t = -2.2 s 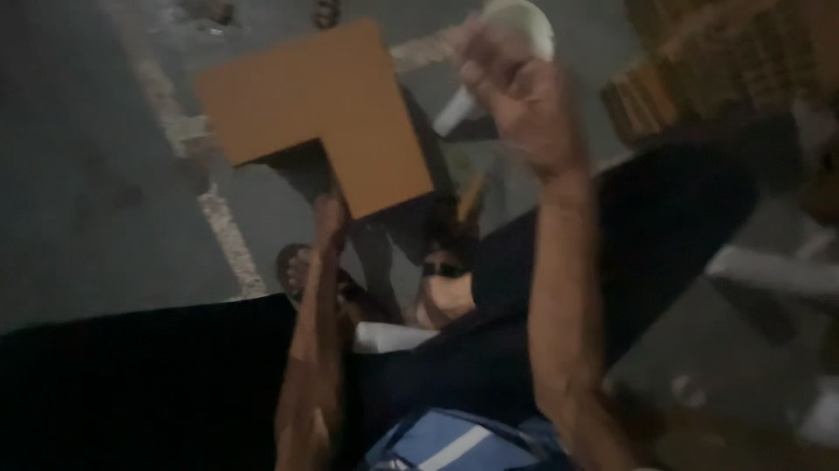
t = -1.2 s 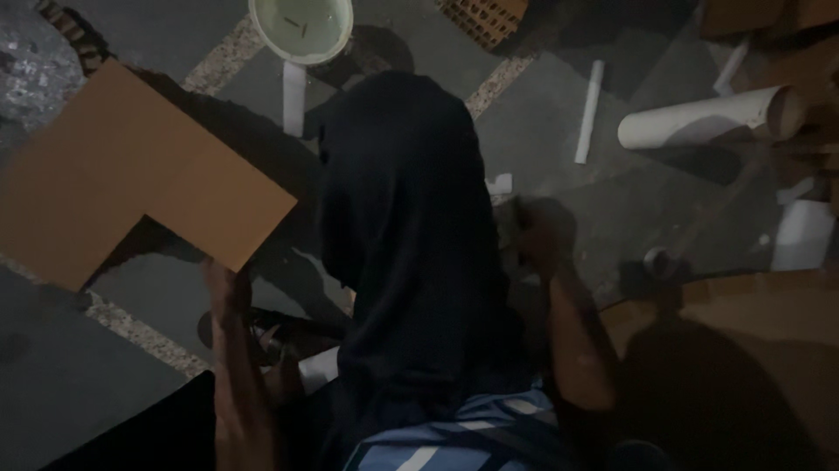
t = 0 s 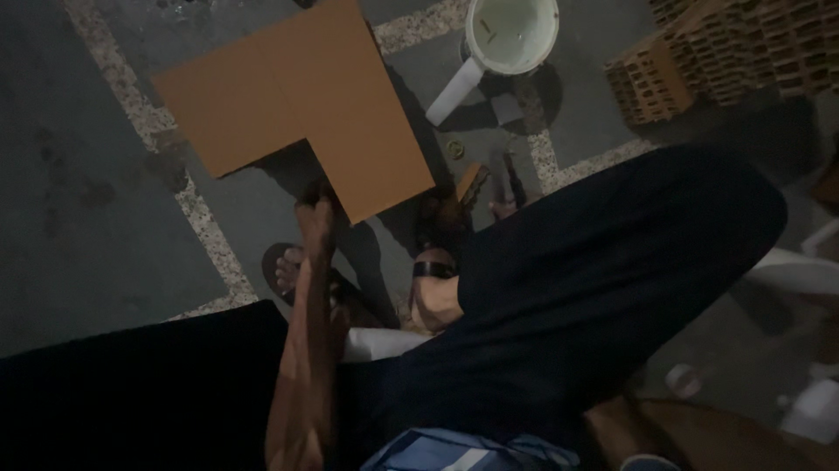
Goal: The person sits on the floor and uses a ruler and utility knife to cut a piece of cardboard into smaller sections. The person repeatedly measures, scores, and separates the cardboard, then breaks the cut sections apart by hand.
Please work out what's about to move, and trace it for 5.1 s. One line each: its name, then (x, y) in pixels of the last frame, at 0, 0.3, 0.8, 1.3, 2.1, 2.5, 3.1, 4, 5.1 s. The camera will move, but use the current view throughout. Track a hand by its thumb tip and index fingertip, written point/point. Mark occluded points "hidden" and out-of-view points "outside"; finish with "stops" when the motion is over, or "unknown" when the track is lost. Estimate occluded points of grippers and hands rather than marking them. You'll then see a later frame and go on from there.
L-shaped brown cardboard piece: (315, 111) (312, 113) (340, 111) (355, 101) (331, 87) (348, 85) stops
steel ruler: hidden hidden hidden hidden (359, 112) (350, 107) (345, 115) stops
black and blue utility knife: hidden hidden hidden hidden (428, 117) (408, 167) (406, 174) stops
left hand: (326, 189)/(333, 184) (325, 191)/(333, 184) (346, 201)/(354, 201) (361, 187)/(362, 202) (295, 110)/(280, 97) (343, 119)/(281, 33) (344, 123)/(287, 33) stops
right hand: (513, 242)/(527, 247) (514, 241)/(529, 247) (510, 221)/(527, 229) (460, 166)/(486, 173) (408, 136)/(422, 132) (392, 175)/(395, 151) (389, 183)/(392, 163) (388, 188)/(384, 164) (389, 190)/(383, 166)

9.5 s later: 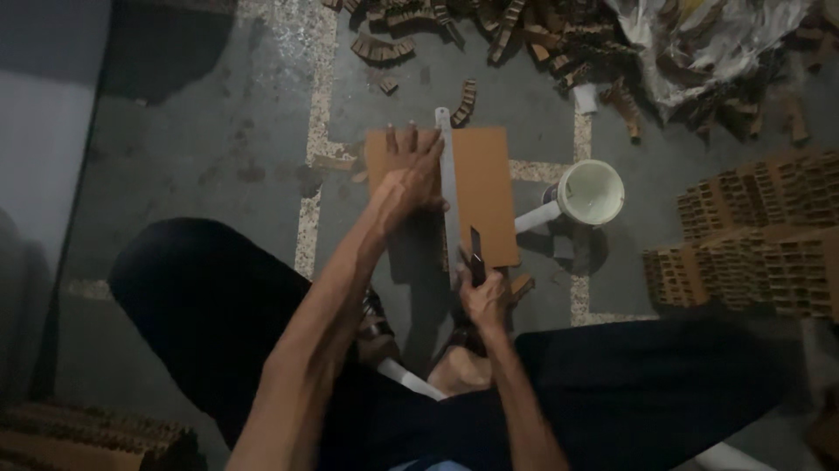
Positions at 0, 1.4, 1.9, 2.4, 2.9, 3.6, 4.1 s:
black and blue utility knife: (477, 264) (461, 160) (470, 171) (475, 176) (479, 177) (484, 177) (483, 188)
left hand: (443, 211)/(440, 137) (439, 186)/(438, 137) (448, 191)/(441, 130) (442, 216)/(441, 133) (442, 228)/(439, 137) stops
right hand: (460, 265)/(467, 249) (456, 156)/(459, 140) (457, 161)/(468, 152) (479, 166)/(473, 157) (481, 170)/(469, 160) (487, 171)/(471, 182) (485, 183)/(469, 184)

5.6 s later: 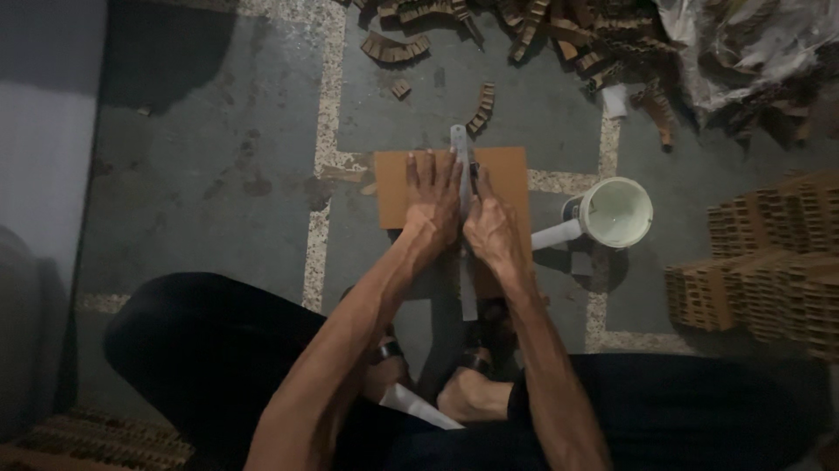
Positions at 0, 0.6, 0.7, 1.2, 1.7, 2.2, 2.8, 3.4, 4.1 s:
steel ruler: (464, 220) (463, 223) (464, 225) (469, 221) (473, 224) (474, 225) (472, 228) (514, 222) (513, 223)
black and blue utility knife: (476, 183) (473, 181) (474, 182) (481, 244) (489, 328) (495, 340) (505, 313) (551, 298) (496, 191)
left hand: (451, 213)/(455, 161) (456, 213)/(458, 161) (453, 215)/(455, 163) (455, 237)/(454, 170) (459, 258)/(462, 164) (459, 254)/(461, 168) (455, 250)/(459, 167) (459, 239)/(454, 156) (444, 231)/(455, 156)
right hand: (475, 200)/(488, 166) (474, 195)/(478, 161) (474, 197)/(481, 163) (485, 263)/(489, 224) (489, 342)/(499, 301) (497, 372)/(503, 335) (478, 314)/(499, 312) (521, 306)/(531, 305) (492, 198)/(503, 178)

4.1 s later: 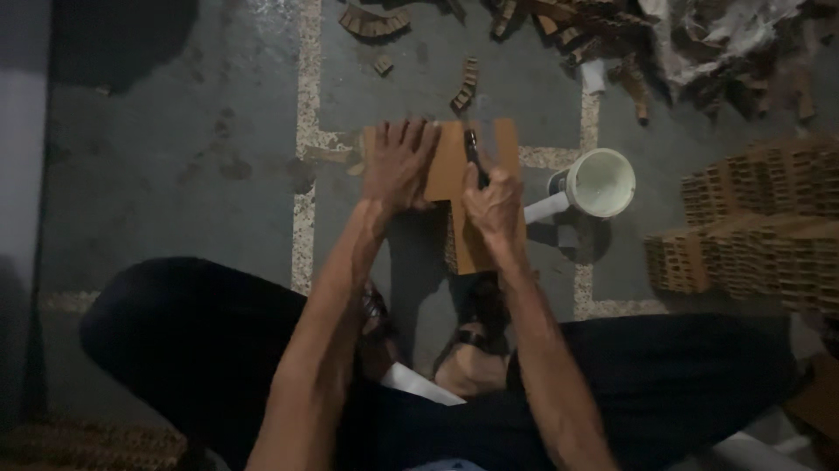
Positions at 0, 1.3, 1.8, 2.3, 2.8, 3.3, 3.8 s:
black and blue utility knife: (476, 160) (471, 147) (471, 176) (479, 253) (486, 293) stops
right hand: (472, 166)/(482, 146) (473, 165)/(477, 147) (472, 184)/(471, 159) (478, 259)/(482, 234) (483, 295)/(486, 268) (484, 298)/(488, 276) (482, 303)/(486, 278)

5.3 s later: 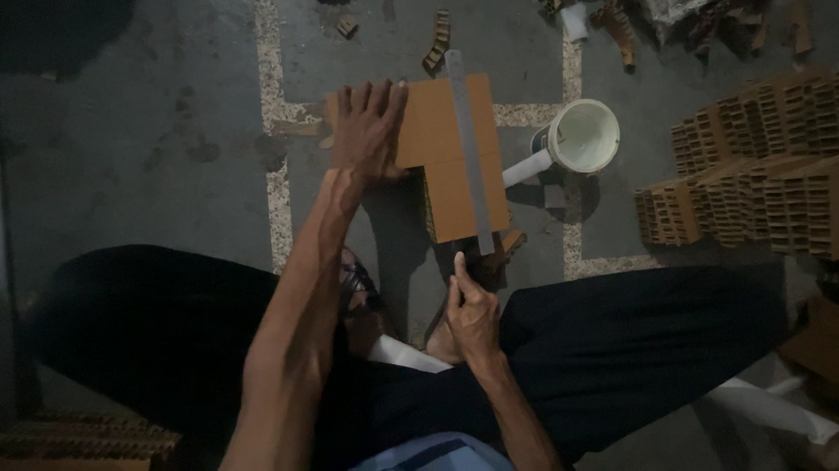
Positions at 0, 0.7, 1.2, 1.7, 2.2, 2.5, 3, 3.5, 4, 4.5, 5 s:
black and blue utility knife: (460, 275) (459, 276) (474, 305) (452, 132) (442, 114) (438, 112) (468, 260) (441, 152) (423, 126) (415, 103) (425, 163)
left hand: (396, 175)/(397, 91) (403, 177)/(398, 93) (404, 171)/(399, 88) (393, 151)/(391, 75) (395, 176)/(389, 87) (389, 174)/(387, 85) (400, 162)/(392, 81) (399, 173)/(385, 86) (389, 155)/(388, 80) (392, 176)/(383, 83) (388, 168)/(383, 80)
right hand: (453, 278)/(461, 249) (453, 289)/(464, 256) (470, 321)/(475, 297) (447, 140)/(446, 129) (442, 127)/(448, 112) (447, 128)/(447, 112) (471, 272)/(471, 252) (437, 161)/(445, 133) (419, 134)/(427, 109) (413, 121)/(424, 102) (432, 175)/(440, 171)

